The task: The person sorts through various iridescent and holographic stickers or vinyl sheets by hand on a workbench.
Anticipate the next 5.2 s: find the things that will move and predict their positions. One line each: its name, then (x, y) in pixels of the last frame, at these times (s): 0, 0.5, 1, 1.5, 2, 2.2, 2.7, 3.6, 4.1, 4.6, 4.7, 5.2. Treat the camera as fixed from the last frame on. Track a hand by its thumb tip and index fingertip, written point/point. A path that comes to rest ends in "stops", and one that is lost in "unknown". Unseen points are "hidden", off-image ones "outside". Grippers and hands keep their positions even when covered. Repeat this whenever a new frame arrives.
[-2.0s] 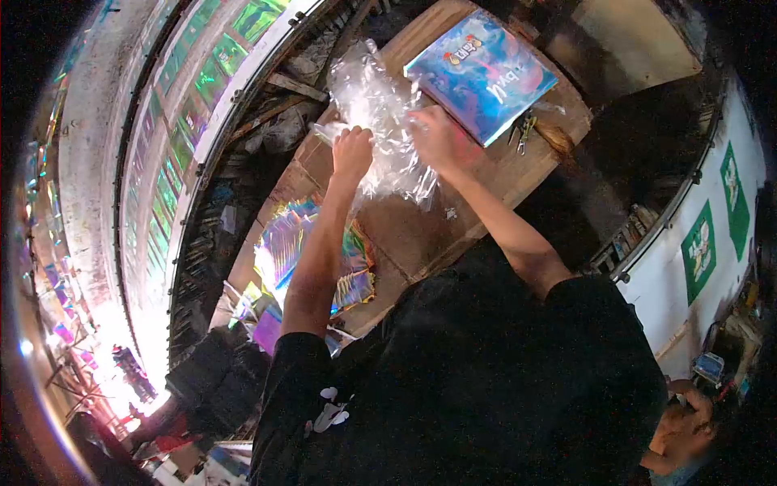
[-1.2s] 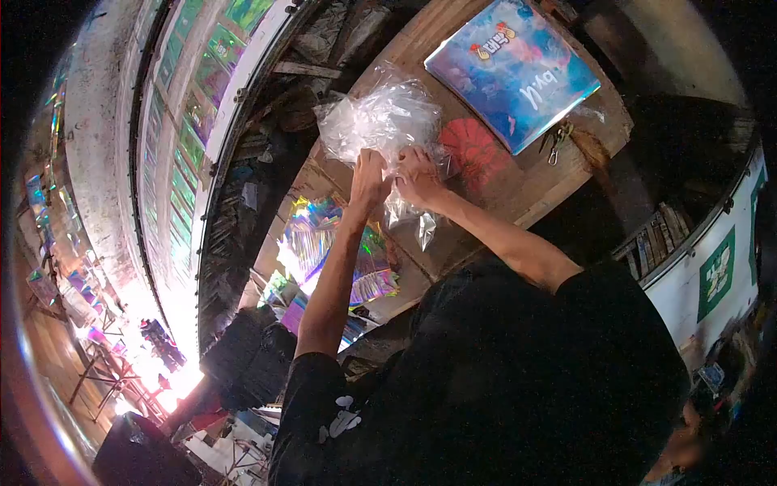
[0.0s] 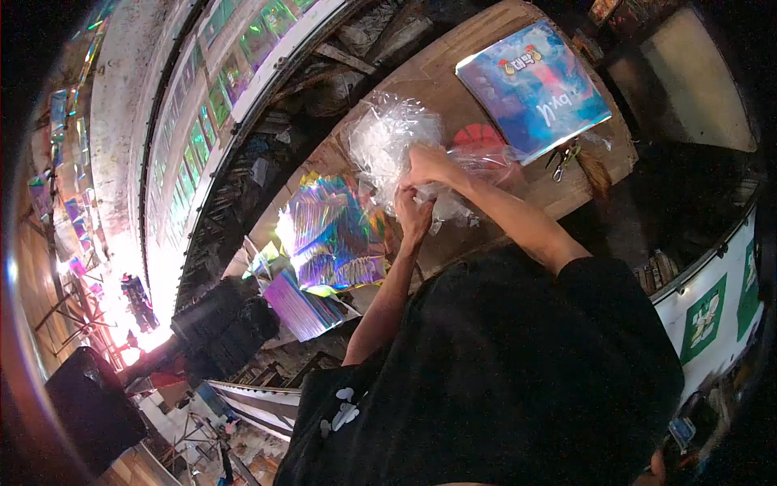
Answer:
crumpled bundle of clear plastic film: (398, 148) (411, 158) (423, 163) (419, 177) stops
iridescent vinyl sheet: (303, 305) (303, 305) (303, 305) (303, 305) (303, 305) (303, 305) (298, 304) (294, 307) (274, 336) (277, 322) (274, 324) (253, 314)
left hand: (431, 194)/(420, 195) (422, 203)/(413, 214) (437, 226)/(428, 220) (397, 271)/(392, 269) (328, 316)/(319, 318) (321, 322)/(308, 321) (321, 328)/(310, 327) (272, 346)/(272, 345) (240, 352)/(244, 347) (223, 322)/(236, 321) (219, 327)/(230, 325) (226, 334)/(232, 333)
right hand: (410, 181)/(419, 165) (428, 170)/(428, 158) (440, 173)/(445, 164) (428, 235)/(431, 231) (410, 272)/(410, 266) (387, 298)/(388, 293) (343, 337)/(342, 333) (350, 351)/(349, 346) (251, 363)/(248, 362) (233, 331)/(235, 330) (231, 327)/(233, 326) (235, 339)/(234, 337)

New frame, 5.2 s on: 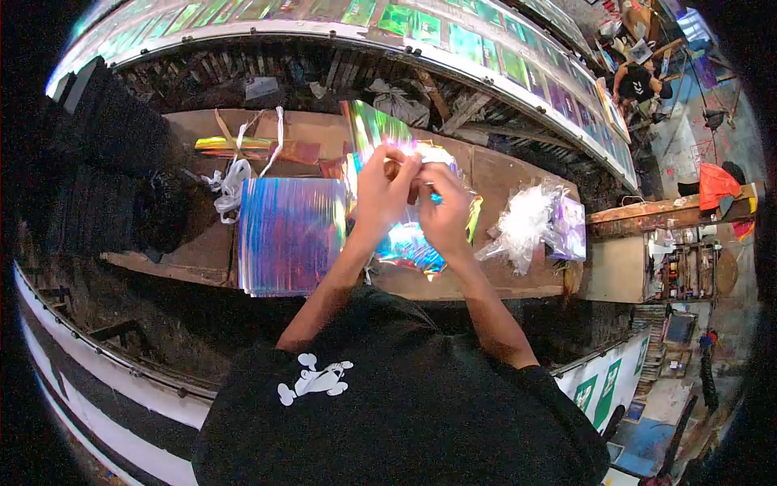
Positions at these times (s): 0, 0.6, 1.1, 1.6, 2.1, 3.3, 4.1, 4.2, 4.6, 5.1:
iridescent vinyl sheet: (395, 182) (412, 224) (400, 219) (400, 220) (400, 217) (393, 207) (424, 213) (431, 204) (416, 225) (474, 219)
clear protective film sheet: hidden hidden hidden hidden hidden hidden hidden (452, 234) (527, 280) (521, 307)
left hand: (412, 155)/(409, 166) (415, 184)/(407, 193) (412, 193)/(403, 198) (415, 196)/(403, 199) (416, 196)/(400, 200) (415, 213)/(406, 205) (424, 204)/(415, 199) (407, 191)/(396, 186) (372, 189)/(366, 174) (509, 270)/(509, 248)
right hand: (418, 179)/(418, 175) (414, 197)/(415, 190) (412, 201)/(414, 199) (413, 202)/(414, 200) (413, 201)/(412, 201) (418, 196)/(415, 195) (463, 207)/(461, 203) (488, 211)/(487, 208) (597, 289)/(593, 279) (573, 302)/(568, 299)

